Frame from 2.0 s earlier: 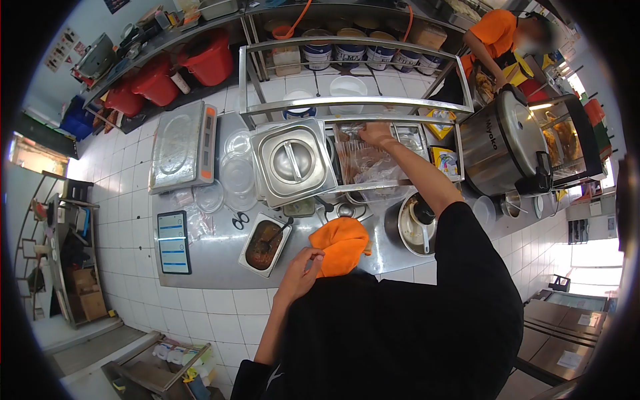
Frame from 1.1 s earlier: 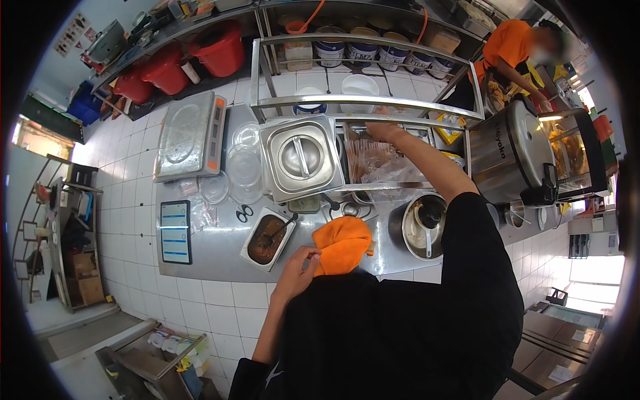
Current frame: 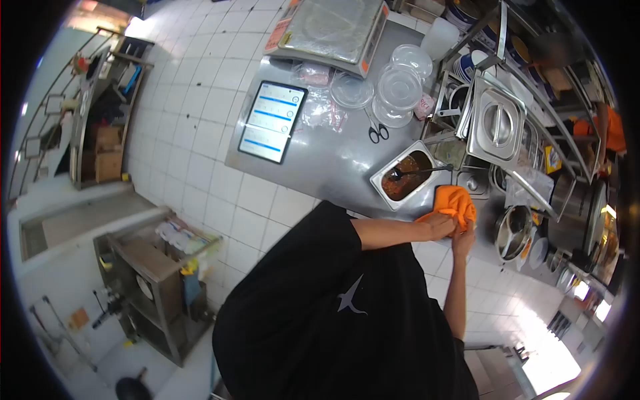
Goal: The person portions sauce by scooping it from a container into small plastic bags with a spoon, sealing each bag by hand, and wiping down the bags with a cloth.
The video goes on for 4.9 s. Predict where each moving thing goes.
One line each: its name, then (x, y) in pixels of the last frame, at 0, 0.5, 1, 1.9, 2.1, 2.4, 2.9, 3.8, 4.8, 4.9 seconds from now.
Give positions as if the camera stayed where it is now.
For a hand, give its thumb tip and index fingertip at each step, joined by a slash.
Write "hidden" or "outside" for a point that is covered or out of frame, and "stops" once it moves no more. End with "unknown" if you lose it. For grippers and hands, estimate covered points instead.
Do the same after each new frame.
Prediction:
small clear zip bag: hidden hidden hidden hidden hidden (322, 117) (336, 149) (360, 188) stops
left hand: (447, 233)/(453, 218) (286, 116)/(282, 100) (272, 112)/(271, 95) (278, 118)/(273, 100) (287, 129)/(281, 113) (270, 153)/(268, 137) (262, 138)/(259, 123) (334, 170)/(327, 151) (352, 191)/(348, 193) (352, 192)/(347, 193)
right hand: (458, 221)/(466, 217) (456, 220)/(464, 224) (459, 222)/(468, 225) (379, 166)/(384, 160) (336, 124)/(340, 118) (333, 119)/(338, 115) (342, 149)/(346, 141) (359, 193)/(360, 193) (357, 194)/(360, 200) (359, 193)/(363, 198)

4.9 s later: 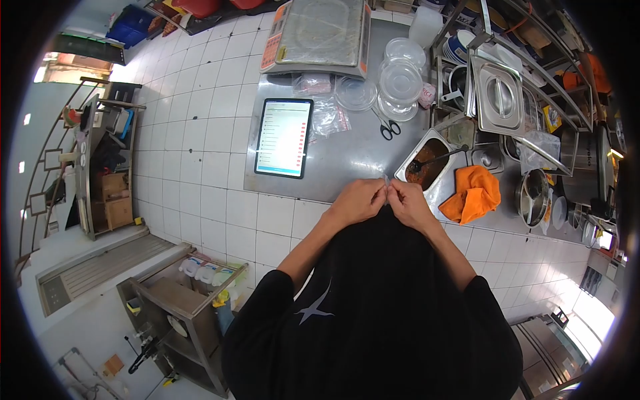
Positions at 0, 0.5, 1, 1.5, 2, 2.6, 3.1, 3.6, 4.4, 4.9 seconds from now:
small clear zip bag: (387, 184) (393, 182) (387, 183) (393, 189) (399, 195) (369, 167) (255, 112) (259, 113) stops
left hand: (383, 190)/(378, 192) (348, 157)/(340, 165) (379, 187)/(371, 188) (402, 196)/(397, 172) (396, 199)/(405, 185) (358, 161)/(358, 155) (264, 113)/(266, 107) (268, 115)/(267, 104) stops
right hand: (389, 189)/(394, 194) (403, 186)/(408, 192) (397, 185)/(404, 191) (399, 191)/(404, 193) (385, 213)/(390, 201) (398, 199)/(395, 190) (502, 182)/(488, 184) (490, 167)/(482, 169) (464, 145)/(462, 145) (459, 165)/(449, 170)

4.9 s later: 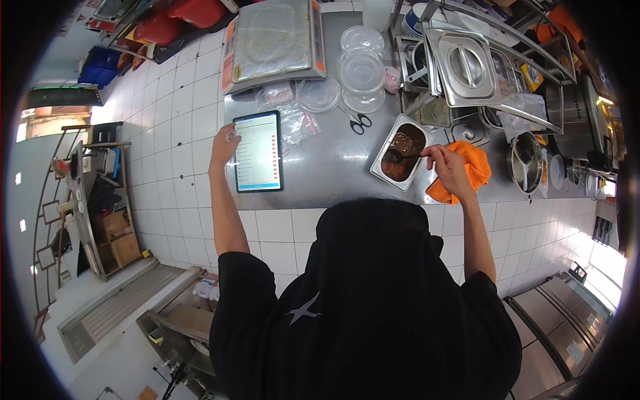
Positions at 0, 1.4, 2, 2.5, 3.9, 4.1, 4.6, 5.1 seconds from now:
black long-handled spoon: (411, 157) (413, 168) (415, 171) (413, 168) (450, 166) (467, 161) (465, 171) (460, 180)
small clear zip bag: (230, 136) (368, 183) (368, 181) (369, 183) (382, 150) (403, 146) (408, 145) (414, 149)
left hand: (238, 136)/(234, 123) (378, 191)/(375, 183) (379, 189)/(375, 182) (380, 189)/(376, 181) (388, 156)/(387, 143) (409, 154)/(408, 139) (416, 152)/(417, 132) (420, 156)/(420, 137)
right hand: (433, 149)/(424, 155) (437, 158)/(424, 168) (437, 171)/(423, 179) (441, 168)/(425, 177) (492, 181)/(478, 186) (515, 183)/(501, 188) (519, 195)/(499, 201) (481, 194)/(472, 202)

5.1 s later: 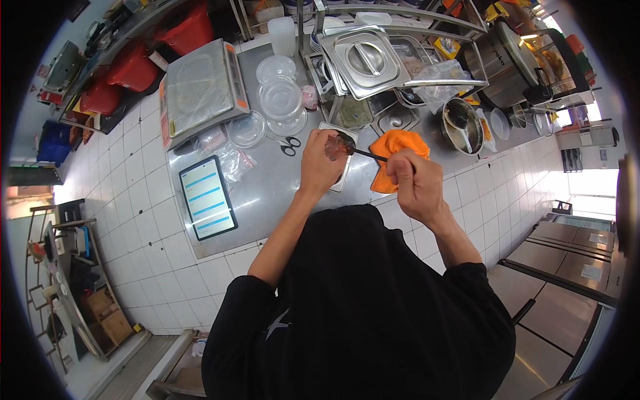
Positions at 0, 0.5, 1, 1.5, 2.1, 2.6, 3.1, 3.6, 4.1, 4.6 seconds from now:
orange cloth: (398, 152) (398, 152) (398, 152) (398, 152) (398, 152) (398, 152) (398, 152) (398, 152) (409, 151) (419, 149)
black long-handled spoon: (372, 155) (363, 154) (378, 139) (349, 155) (344, 151) (339, 148) stops
small clear zip bag: (334, 149) (332, 148) (310, 157) (293, 181) (331, 180) (339, 166) (338, 166) (444, 148) (499, 179) (497, 166)
left hand: (343, 153)/(336, 136) (344, 152)/(333, 137) (323, 158)/(315, 149) (294, 187)/(317, 166) (330, 184)/(357, 170) (352, 189)/(358, 174) (354, 187)/(362, 176) (271, 202)/(402, 209) (416, 178)/(399, 163) (491, 157)/(487, 149)
right hand: (395, 158)/(393, 170) (378, 164)/(380, 169) (424, 131)/(411, 148) (366, 149)/(371, 139) (347, 169)/(347, 164) (360, 152)/(362, 153) (359, 154)/(361, 154) (476, 152)/(473, 147) (519, 183)/(517, 181) (508, 162)/(507, 161)

